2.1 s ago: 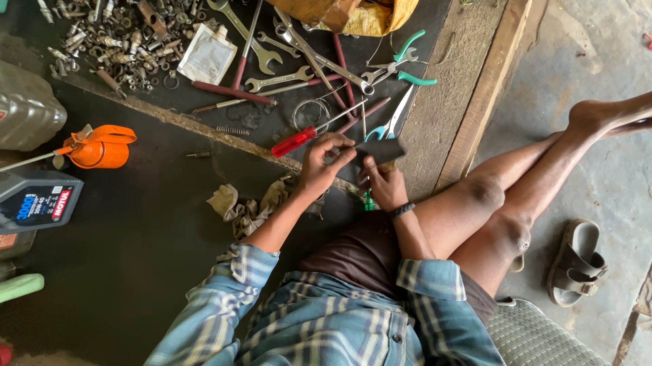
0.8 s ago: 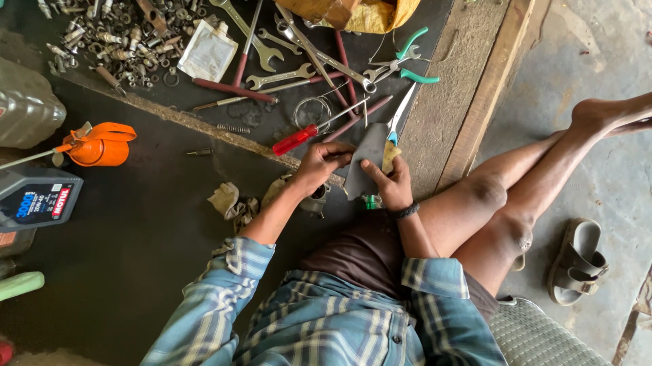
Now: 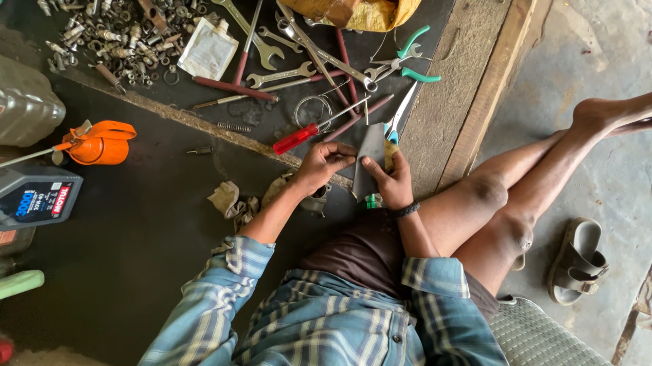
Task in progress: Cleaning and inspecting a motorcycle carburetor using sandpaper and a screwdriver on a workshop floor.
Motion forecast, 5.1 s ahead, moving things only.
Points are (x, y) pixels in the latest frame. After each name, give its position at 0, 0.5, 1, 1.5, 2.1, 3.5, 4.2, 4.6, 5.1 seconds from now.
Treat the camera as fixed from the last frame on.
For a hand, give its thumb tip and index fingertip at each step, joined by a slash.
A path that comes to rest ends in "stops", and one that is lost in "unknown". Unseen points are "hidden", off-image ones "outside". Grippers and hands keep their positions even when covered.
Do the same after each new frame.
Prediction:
left hand: (353, 162)/(357, 155) (351, 157)/(347, 143) (351, 160)/(344, 138) stops

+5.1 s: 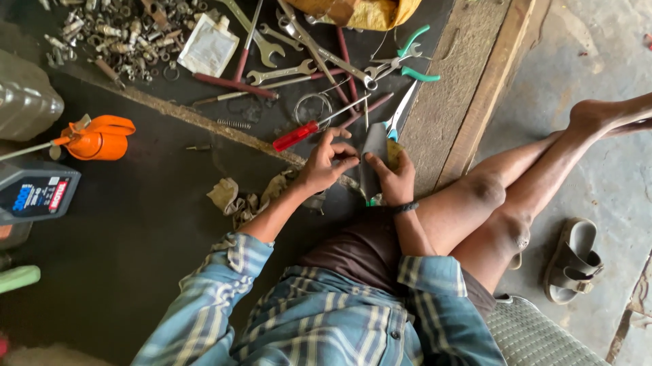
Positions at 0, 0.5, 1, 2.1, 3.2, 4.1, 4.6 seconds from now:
dark sandpaper with yellow backing: (375, 158) (370, 159) (389, 152) (376, 158) (375, 156) (397, 138) (393, 135)
left hand: (354, 161)/(346, 135) (352, 158)/(344, 133) (349, 155)/(342, 131) (352, 156)/(344, 132) (354, 163)/(350, 132) (346, 148)/(352, 144) (357, 159)/(357, 148)
right hand: (369, 158)/(379, 145) (364, 160)/(376, 144) (383, 149)/(391, 143) (370, 158)/(379, 146) (367, 158)/(378, 144) (389, 156)/(402, 126) (396, 145)/(379, 149)

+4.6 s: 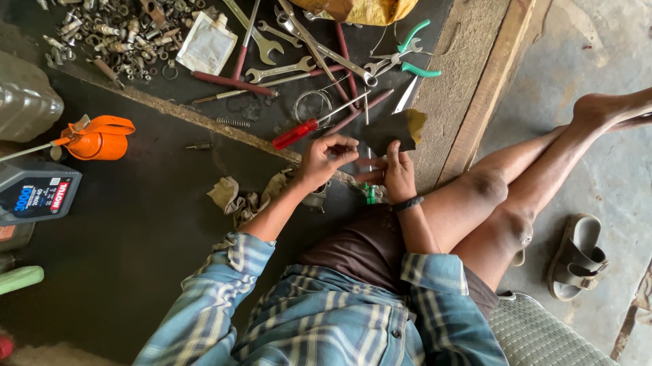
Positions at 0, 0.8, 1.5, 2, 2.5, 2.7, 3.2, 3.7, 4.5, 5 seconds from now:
dark sandpaper with yellow backing: (393, 132) (369, 147) (374, 145) (374, 148) (378, 149) (378, 148) (392, 149) (381, 158) (359, 145) (368, 156)
left hand: (357, 156)/(357, 146) (363, 165)/(361, 154) (359, 154)/(354, 144) (356, 153)/(356, 142) (358, 155)/(359, 147) (355, 148)/(354, 141) (348, 143)/(349, 136) (349, 144)/(350, 136) (340, 140)/(339, 131) (356, 152)/(357, 142)
right hand: (396, 142)/(379, 146) (367, 160)/(370, 139) (375, 151)/(373, 147) (364, 158)/(371, 146) (367, 156)/(376, 144) (369, 155)/(379, 140) (387, 149)/(388, 141) (384, 156)/(373, 154) (367, 163)/(376, 137) (372, 155)/(381, 143)

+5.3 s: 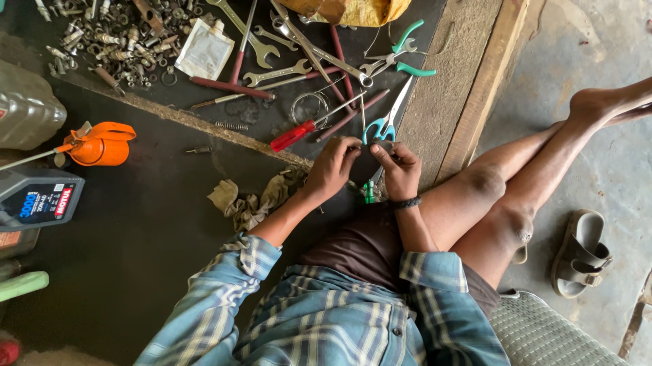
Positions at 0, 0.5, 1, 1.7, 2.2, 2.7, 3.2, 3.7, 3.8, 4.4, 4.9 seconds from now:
dark sandpaper with yellow backing: (367, 163) (365, 166) (362, 169) (372, 185) (374, 181) (375, 181) (373, 184) (372, 183) (372, 181) stops
left hand: (357, 150)/(357, 142) (354, 147)/(354, 139) (355, 149)/(355, 143) (358, 155)/(361, 144) (356, 153)/(360, 147) (358, 159)/(359, 153) stops
right hand: (375, 149)/(378, 145) (361, 155)/(366, 146) (365, 152)/(373, 142) (371, 154)/(369, 156) (376, 149)/(379, 137) (373, 152)/(373, 142) (369, 155)/(369, 146) (371, 153)/(372, 143) (372, 152)/(373, 141) (371, 150)/(375, 140) (379, 144)/(382, 139)

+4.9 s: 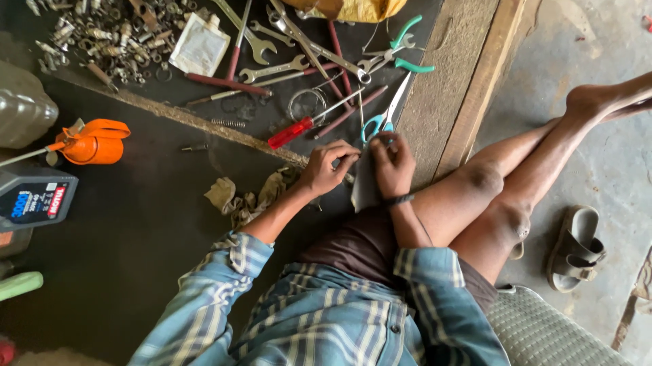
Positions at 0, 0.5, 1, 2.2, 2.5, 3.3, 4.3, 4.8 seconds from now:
right hand: (377, 144)/(380, 138) (369, 151)/(372, 143) stops

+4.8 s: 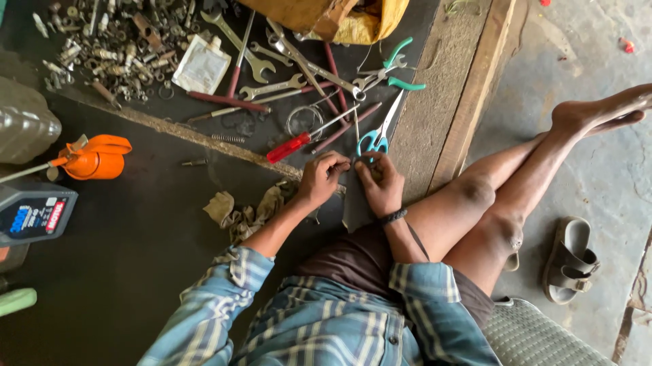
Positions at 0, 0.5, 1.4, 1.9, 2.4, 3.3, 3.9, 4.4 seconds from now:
dark sandpaper with yellow backing: (358, 194) (367, 187) (361, 196) (361, 192) (371, 189) (361, 194) (357, 195) (375, 183)
right hand: (361, 163)/(367, 155) (380, 154)/(386, 147) (361, 165)/(365, 157) (363, 162)/(368, 154) (379, 156)/(383, 148) (360, 165)/(364, 156) (358, 163)/(364, 154) (387, 149)/(399, 143)

